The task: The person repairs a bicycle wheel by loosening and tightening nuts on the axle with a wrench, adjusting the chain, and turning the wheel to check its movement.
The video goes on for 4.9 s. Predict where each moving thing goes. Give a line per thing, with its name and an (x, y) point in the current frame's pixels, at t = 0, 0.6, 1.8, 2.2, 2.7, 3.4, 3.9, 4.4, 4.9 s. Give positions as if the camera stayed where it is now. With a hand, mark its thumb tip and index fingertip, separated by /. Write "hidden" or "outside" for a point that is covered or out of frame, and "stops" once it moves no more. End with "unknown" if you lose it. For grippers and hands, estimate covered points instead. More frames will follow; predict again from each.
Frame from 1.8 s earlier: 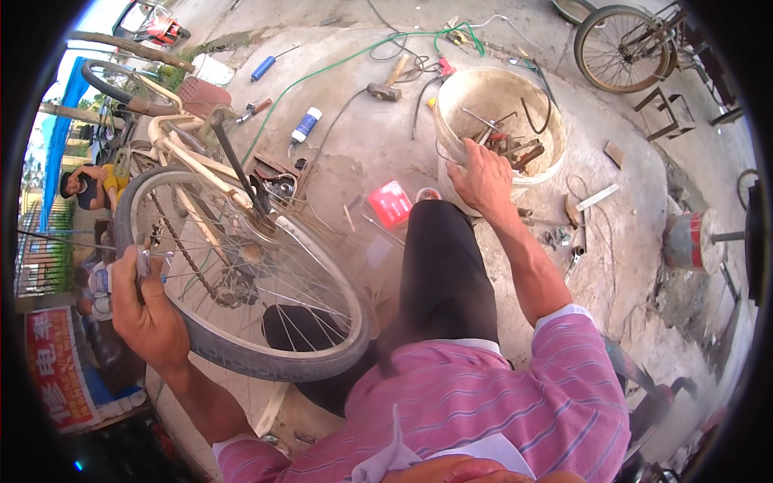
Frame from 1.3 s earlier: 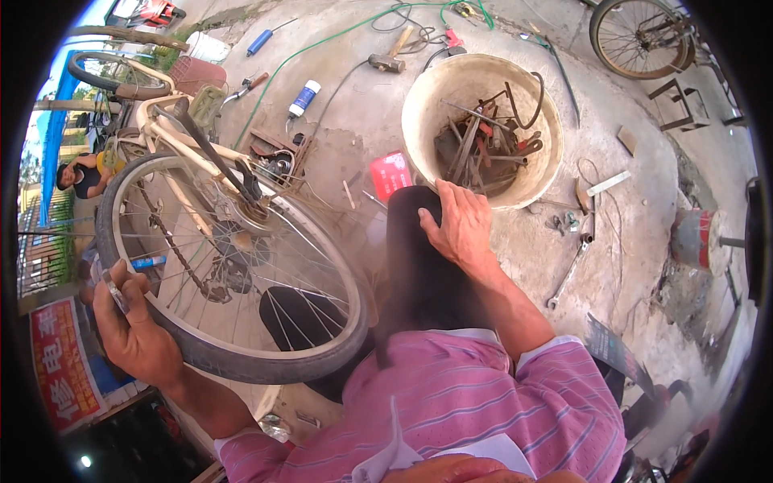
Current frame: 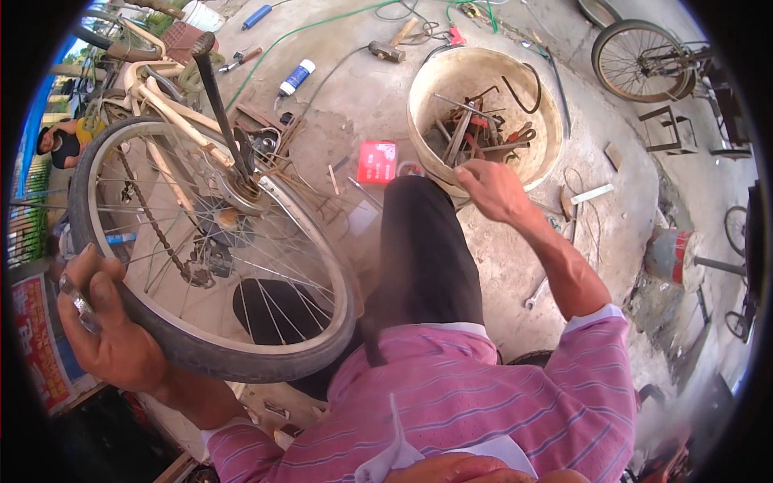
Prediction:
cream bicycle: (193, 193) (170, 191) (134, 213) (130, 241) (81, 273) (122, 282) (132, 342) (206, 195) (212, 185)
silver open-end wrench: (81, 305) (89, 321) (121, 274) (134, 275) (257, 349) (273, 332) hidden hidden hidden
long offset ring wrench: hidden hidden hidden (497, 86) (260, 128) (538, 227) (517, 216) (494, 205) (327, 187)
left hand: (95, 277)/(86, 252) (97, 274)/(87, 249) (117, 273)/(100, 241) (129, 284)/(110, 255) (224, 325)/(232, 304) (231, 306)/(231, 293) (107, 223)/(74, 205) (117, 189)/(124, 180) (163, 167)/(154, 166)
right hand: (456, 175)/(464, 174) (506, 157)/(506, 161) (528, 147)/(533, 145) (520, 130)/(529, 128) (332, 260)/(322, 227) (507, 266)/(515, 265) (495, 277)/(502, 280) (497, 227)/(485, 237) (334, 191)/(339, 207)

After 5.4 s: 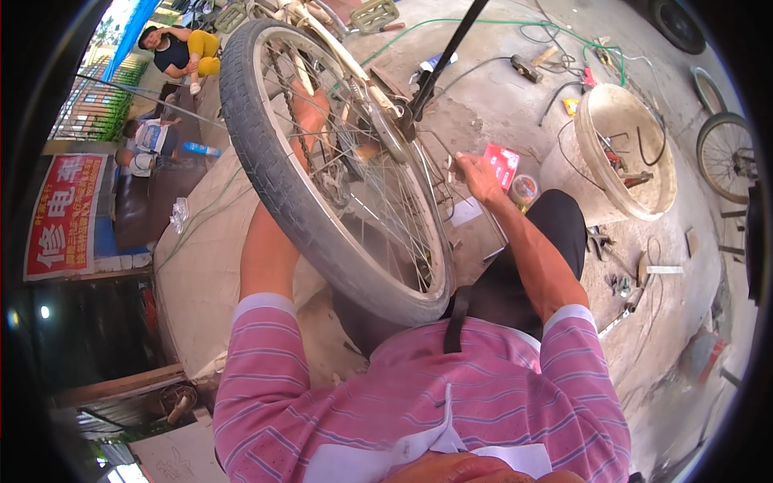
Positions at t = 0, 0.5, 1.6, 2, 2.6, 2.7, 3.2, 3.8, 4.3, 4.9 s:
cream bicycle: (338, 133) (374, 149) (311, 148) (306, 157) (302, 160) (298, 162) (314, 153) (337, 137) (351, 129) (355, 132)
long offset ring wrench: (447, 152) (448, 152) (464, 109) (471, 84) (439, 98) (432, 136) (454, 123) (438, 154) stops
left hand: (321, 89)/(301, 83) (313, 88)/(300, 87) (311, 96)/(293, 91) (307, 97)/(291, 86) (309, 98)/(296, 90) (310, 97)/(292, 87) (313, 96)/(295, 89) (319, 92)/(306, 85) stops
right hand: (457, 154)/(453, 173) (450, 152)/(449, 169) (474, 133)/(468, 130) (488, 114)/(482, 94) (459, 136)/(455, 112) (458, 152)/(449, 131) (465, 157)/(459, 143) (446, 158)/(434, 170) (449, 162)/(446, 176) (445, 168)/(442, 178)

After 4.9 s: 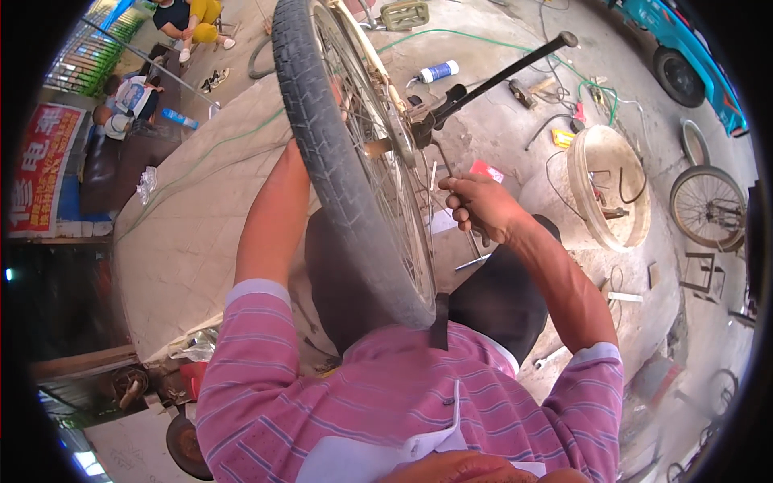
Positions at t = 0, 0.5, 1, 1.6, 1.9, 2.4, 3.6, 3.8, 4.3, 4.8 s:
cream bicycle: (356, 127) (337, 132) (328, 141) (337, 133) (338, 133) (337, 136) (376, 123) (359, 128) (337, 133) (329, 136)
long offset ring wrench: (447, 169) (440, 166) (423, 150) (435, 167) (440, 171) (437, 166) (451, 174) (458, 164) (437, 165) (422, 146)
right hand: (450, 180)/(445, 188) (441, 184)/(438, 181) (426, 164)/(427, 147) (433, 194)/(446, 182) (436, 195)/(441, 201) (436, 180)/(431, 180) (445, 204)/(448, 206) (449, 194)/(450, 197) (435, 179)/(433, 172) (425, 154)/(425, 142)

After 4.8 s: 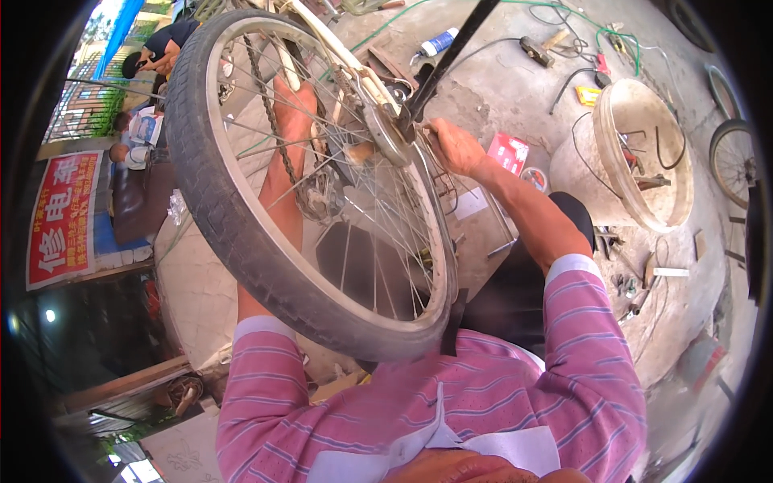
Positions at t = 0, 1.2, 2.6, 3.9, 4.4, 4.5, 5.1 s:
cream bicycle: (326, 139) (353, 126) (343, 133) (329, 145) (348, 129) (352, 129) (347, 145)
long offset ring wrench: (428, 130) (450, 162) (448, 157) (443, 154) (447, 151) (453, 157) (474, 146)
left hand: (304, 83)/(287, 79) (306, 79)/(293, 71) (309, 80)/(290, 71) (309, 76)/(290, 71) (310, 80)/(299, 65) (307, 79)/(295, 64) (311, 82)/(301, 70)
right hand: (433, 139)/(430, 126) (449, 198)/(463, 194) (446, 193)/(451, 178) (445, 177)/(444, 167) (451, 190)/(456, 175) (452, 193)/(461, 179) (470, 177)/(467, 174)

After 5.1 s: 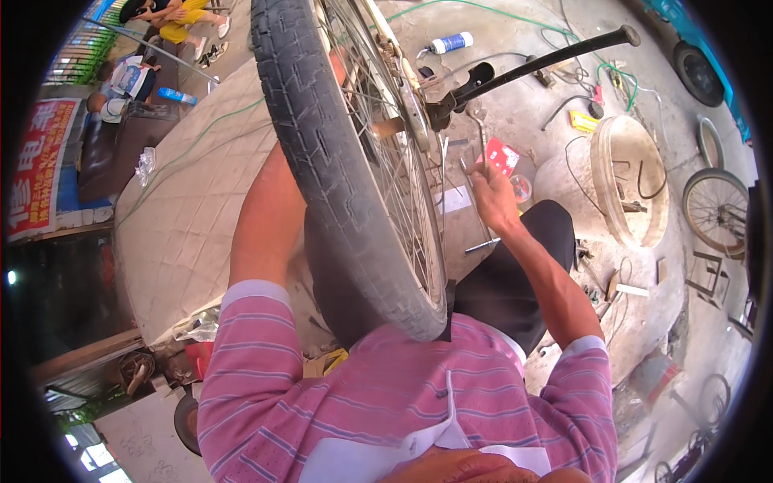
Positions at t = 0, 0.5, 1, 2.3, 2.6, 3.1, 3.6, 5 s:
cream bicycle: (356, 121) (333, 124) (327, 124) (348, 107) (328, 117) (331, 119) (336, 122) (397, 66)
long offset ring wrench: (483, 145) (445, 138) (441, 136) (470, 138) (439, 139) (442, 136) (446, 139) (531, 118)
left hand: (335, 50)/(327, 36) (336, 44)/(316, 39) (334, 46)/(314, 42) (329, 49)/(311, 39) (329, 50)/(309, 44) (333, 48)/(315, 37) stops
right hand: (475, 173)/(471, 170) (441, 151)/(441, 139) (446, 145)/(439, 148) (473, 144)/(453, 173) (451, 138)/(442, 170) (454, 138)/(441, 162) (457, 138)/(444, 166) (497, 134)/(481, 144)

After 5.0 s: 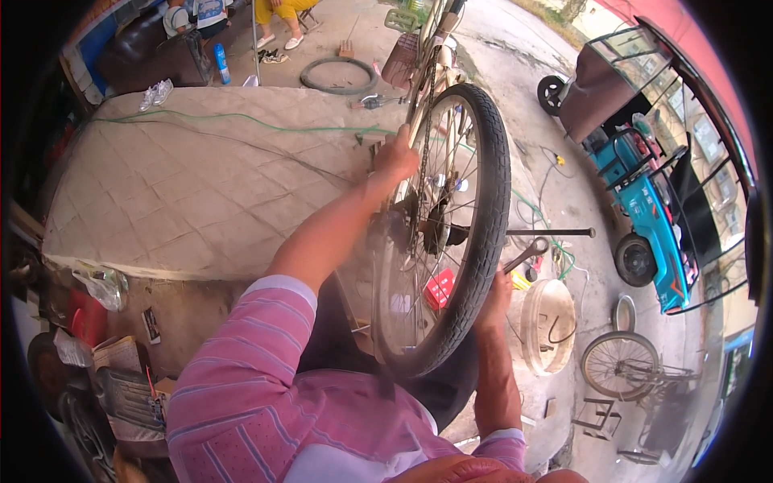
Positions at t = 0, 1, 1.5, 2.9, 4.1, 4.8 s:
long offset ring wrench: (517, 261) (483, 363) (486, 357) (544, 358) (339, 244) (344, 254)
left hand: (412, 149)/(406, 127) (416, 150)/(407, 127) (417, 150)/(406, 127) (419, 150)/(407, 126) (332, 269)/(338, 257) (352, 272)/(346, 274)
right hand: (495, 263)/(478, 265) (465, 374)/(459, 363) (467, 366)/(462, 356) (569, 352)/(529, 342) (512, 140)/(510, 131) (450, 137)/(444, 146)

